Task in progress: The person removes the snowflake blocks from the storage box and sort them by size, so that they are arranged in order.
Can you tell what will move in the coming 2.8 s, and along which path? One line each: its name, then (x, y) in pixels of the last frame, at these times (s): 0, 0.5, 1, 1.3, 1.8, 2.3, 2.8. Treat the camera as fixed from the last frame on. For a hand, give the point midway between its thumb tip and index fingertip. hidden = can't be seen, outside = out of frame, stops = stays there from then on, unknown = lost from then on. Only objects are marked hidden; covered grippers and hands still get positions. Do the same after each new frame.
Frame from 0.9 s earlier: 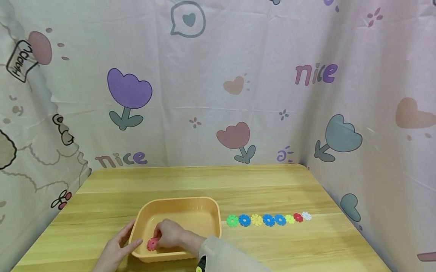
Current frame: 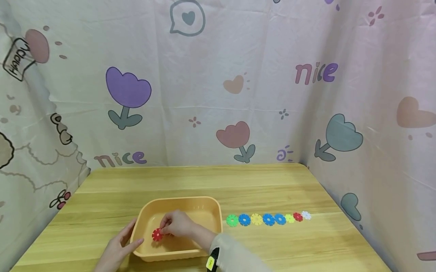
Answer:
large red snowflake block: (157, 235) (174, 223) (206, 208) (227, 203) (262, 201) (291, 204) (311, 208)
right hand: (155, 235) (172, 223) (203, 209) (225, 204) (262, 203) (291, 205) (310, 209)

